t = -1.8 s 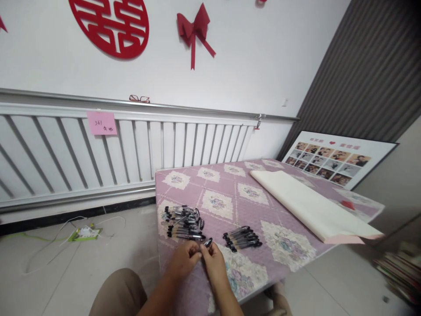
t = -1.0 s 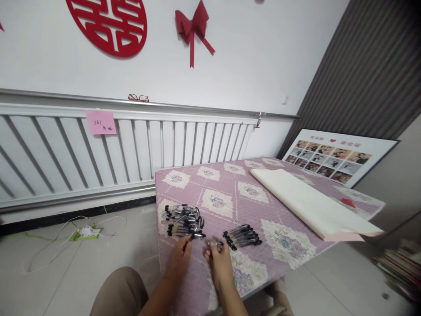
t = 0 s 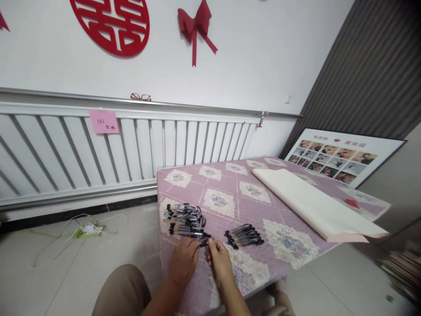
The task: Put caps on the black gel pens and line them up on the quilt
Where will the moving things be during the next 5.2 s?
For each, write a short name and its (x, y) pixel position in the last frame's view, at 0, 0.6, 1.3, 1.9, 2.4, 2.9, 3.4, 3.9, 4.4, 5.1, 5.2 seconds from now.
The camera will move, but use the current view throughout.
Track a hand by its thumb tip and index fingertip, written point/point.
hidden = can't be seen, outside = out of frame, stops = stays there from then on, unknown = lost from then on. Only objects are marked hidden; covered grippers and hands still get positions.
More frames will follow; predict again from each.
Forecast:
black gel pen: (199, 246) (200, 247) (200, 247) (200, 247) (199, 247) (199, 246) (191, 237) (190, 234) (190, 233) hidden hidden
left hand: (197, 248)/(202, 244) (198, 250)/(201, 248) (197, 250)/(200, 249) (196, 249)/(200, 248) (196, 249)/(200, 249) (196, 248)/(200, 248) (189, 240)/(192, 237) (186, 241)/(189, 236) (184, 241)/(188, 233) (184, 242)/(190, 236) (185, 242)/(190, 236)
right hand: (209, 238)/(210, 249) (207, 240)/(208, 247) (207, 242)/(207, 244) (207, 240)/(208, 245) (207, 241)/(208, 244) (209, 243)/(209, 242) (207, 242)/(207, 242) (202, 241)/(201, 240) (203, 239)/(201, 239) (236, 248)/(236, 244) (235, 248)/(235, 245)

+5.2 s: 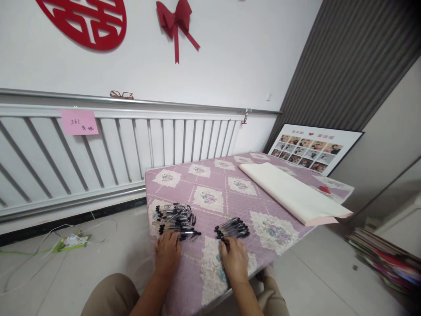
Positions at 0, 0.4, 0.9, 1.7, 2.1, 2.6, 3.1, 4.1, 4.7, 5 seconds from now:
black gel pen: hidden (227, 244) (227, 248) (231, 241) (185, 238) (188, 244) (193, 252) (192, 252) (189, 249) (189, 249)
black gel pen: hidden (222, 250) (215, 254) (197, 254) stops
clear and black pen cap: hidden hidden hidden (234, 229) (184, 223) (197, 236) (203, 248) (202, 249) (210, 244) (201, 242)
left hand: (175, 242)/(180, 235) (175, 242)/(180, 236) (176, 242)/(182, 237) (183, 244)/(188, 240) (182, 242)/(187, 243) (184, 250)/(188, 250) (189, 255)/(192, 257) (189, 256)/(191, 257) (186, 252)/(190, 251) (186, 253)/(189, 251)
right hand: (224, 242)/(224, 239) (221, 244)/(223, 245) (221, 249)/(223, 250) (223, 256)/(224, 255) (185, 259)/(185, 259) (196, 246)/(196, 246) (197, 246)/(197, 252) (195, 246)/(195, 250) (205, 241)/(206, 245) (201, 243)/(204, 239)

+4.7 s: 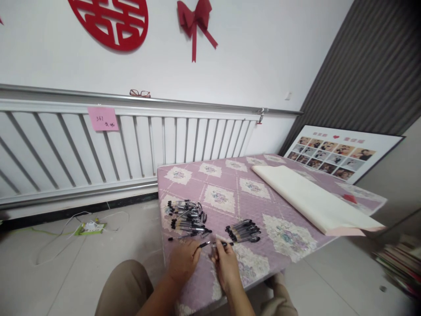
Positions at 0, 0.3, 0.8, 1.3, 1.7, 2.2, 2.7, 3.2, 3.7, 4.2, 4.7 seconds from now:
black gel pen: (200, 246) (200, 246) (200, 249) (200, 249) (200, 247) (199, 247) (199, 247) (199, 247) (196, 242) (190, 230) (191, 230)
clear and black pen cap: (222, 243) (213, 240) (212, 239) (212, 239) (212, 239) (212, 239) (212, 239) (212, 239) (212, 239) (212, 239) hidden
left hand: (198, 249)/(201, 248) (197, 249)/(200, 248) (198, 250)/(201, 250) (198, 249)/(199, 251) (197, 249)/(200, 250) (197, 248)/(200, 249) (197, 247)/(199, 248) (197, 248)/(200, 248) (193, 244)/(196, 242) (189, 232)/(192, 230) (189, 231)/(192, 228)
right hand: (217, 239)/(217, 244) (213, 241)/(215, 238) (208, 241)/(210, 253) (207, 244)/(208, 250) (207, 241)/(209, 252) (207, 242)/(208, 248) (207, 242)/(209, 247) (207, 244)/(209, 247) (211, 243)/(212, 243) (207, 244)/(205, 244) (212, 238)/(210, 234)

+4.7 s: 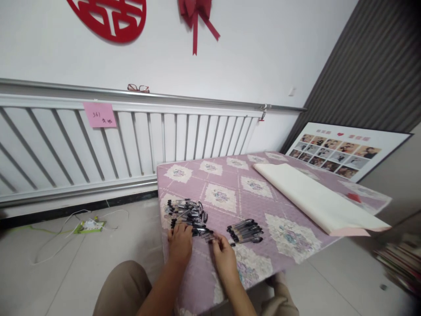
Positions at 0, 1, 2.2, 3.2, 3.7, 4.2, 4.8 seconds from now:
black gel pen: (231, 245) (219, 255) (210, 253) (206, 249) stops
clear and black pen cap: (233, 244) (235, 253) (222, 248) (219, 245) stops
left hand: (189, 232)/(193, 229) (197, 241)/(201, 238) (205, 253)/(208, 252) stops
right hand: (214, 239)/(211, 235) (217, 259)/(211, 252) (215, 245)/(213, 248) (220, 243)/(219, 248) (214, 246)/(214, 252) stops

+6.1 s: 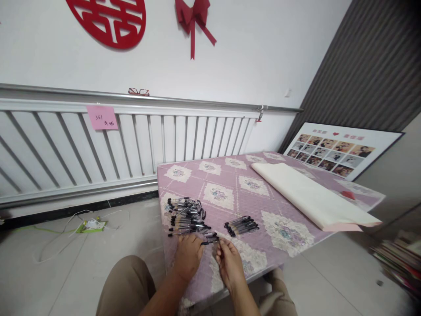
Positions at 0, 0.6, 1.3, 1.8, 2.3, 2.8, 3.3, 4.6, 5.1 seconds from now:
black gel pen: (203, 243) (195, 236) (190, 236) (186, 238) stops
black gel pen: hidden hidden hidden (242, 231) (242, 232) (243, 242) (220, 254) (206, 247) (208, 247)
clear and black pen cap: hidden hidden hidden (254, 229) (255, 229) (252, 239) (229, 249) (215, 241) (223, 242)
left hand: (202, 245)/(203, 245) (191, 239)/(195, 234) (190, 239)/(197, 235) (192, 240)/(198, 236) (192, 240)/(198, 238) (192, 240)/(198, 238) (201, 249)/(206, 247) (203, 252)/(204, 252) (203, 250)/(203, 258)
right hand: (220, 239)/(220, 240) (210, 241)/(210, 236) (216, 243)/(213, 240) (233, 238)/(232, 232) (230, 237)/(232, 227) (228, 244)/(230, 244) (208, 267)/(206, 264) (210, 240)/(210, 243) (220, 240)/(222, 237)

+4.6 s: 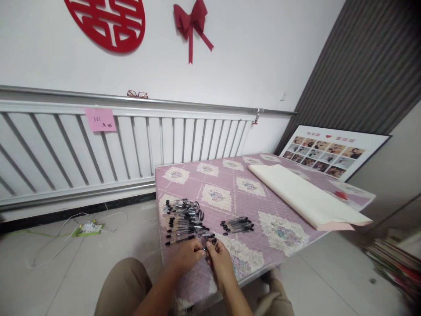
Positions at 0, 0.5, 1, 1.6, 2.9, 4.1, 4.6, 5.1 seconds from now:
right hand: (208, 241)/(208, 244) (218, 240)/(220, 238) (208, 242)/(208, 238) (210, 241)/(210, 251) (205, 244)/(208, 253) (206, 243)/(207, 254) (205, 245)/(206, 248) (205, 248)/(205, 246)

